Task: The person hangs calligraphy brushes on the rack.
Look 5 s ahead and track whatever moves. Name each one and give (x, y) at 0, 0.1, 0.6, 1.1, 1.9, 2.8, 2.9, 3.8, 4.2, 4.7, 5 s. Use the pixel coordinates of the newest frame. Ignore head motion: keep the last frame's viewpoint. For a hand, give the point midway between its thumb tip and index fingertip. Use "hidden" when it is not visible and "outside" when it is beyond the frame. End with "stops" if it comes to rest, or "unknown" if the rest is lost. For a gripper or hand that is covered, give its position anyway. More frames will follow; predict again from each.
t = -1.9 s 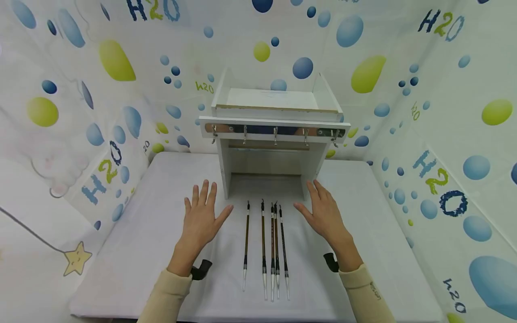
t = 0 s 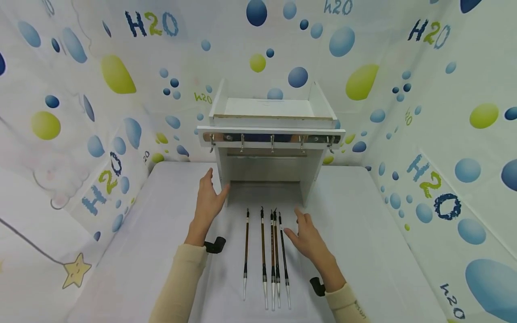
black calligraphy brush: (284, 258) (284, 258) (284, 258) (284, 258) (284, 259) (284, 258) (284, 257) (289, 244) (295, 231) (301, 218) (305, 210)
left hand: (213, 177) (213, 174) (213, 163) stops
right hand: (284, 220) (283, 221) (281, 231) (279, 239) (277, 244) (277, 243) (277, 243) (282, 230) (288, 221) (296, 211) (299, 206)

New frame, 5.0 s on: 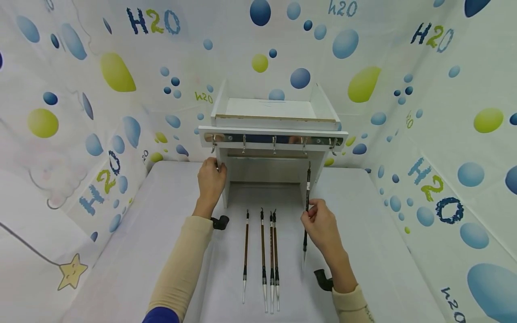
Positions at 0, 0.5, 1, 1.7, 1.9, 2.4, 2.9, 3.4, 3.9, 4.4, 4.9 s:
black calligraphy brush: (307, 213) (317, 203) (323, 199) (323, 199) (323, 198) (324, 198) (324, 197) (321, 196) (321, 194) (321, 189) (321, 185)
right hand: (301, 208) (311, 201) (318, 198) (318, 196) (318, 196) (319, 195) (318, 195) (316, 194) (315, 194) (314, 191) (314, 187)

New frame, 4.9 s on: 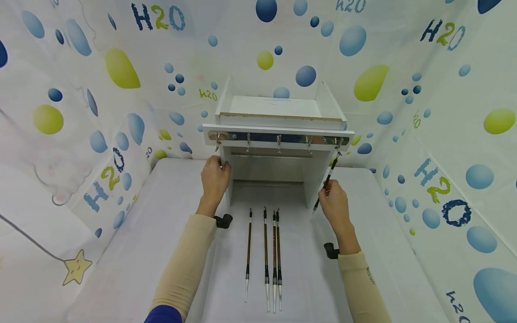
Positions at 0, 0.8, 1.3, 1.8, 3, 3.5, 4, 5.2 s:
right hand: (318, 187) (318, 185) (318, 184) (320, 187) (289, 223) (281, 233) (274, 239) (271, 247)

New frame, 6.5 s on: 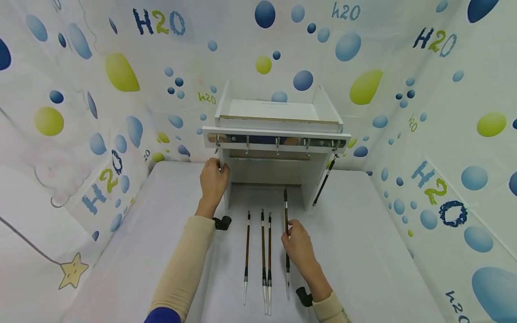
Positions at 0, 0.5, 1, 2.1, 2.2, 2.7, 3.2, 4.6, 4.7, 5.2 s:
brown calligraphy brush: (287, 240) (287, 235) (289, 228) (302, 207) (302, 207) (303, 206) hidden (299, 196) (299, 194) (299, 190)
right hand: (280, 228) (280, 226) (282, 220) (295, 205) stops

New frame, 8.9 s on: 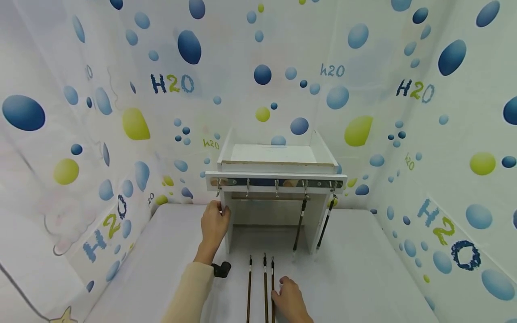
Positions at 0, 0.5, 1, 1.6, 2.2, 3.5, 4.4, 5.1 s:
reddish-brown calligraphy brush: (273, 298) (270, 302) (270, 304) (270, 303) (274, 295) (273, 264) (272, 244) (273, 240)
right hand: (270, 287) (266, 291) (266, 293) (266, 293) (269, 284) (271, 253) (270, 237) (270, 235)

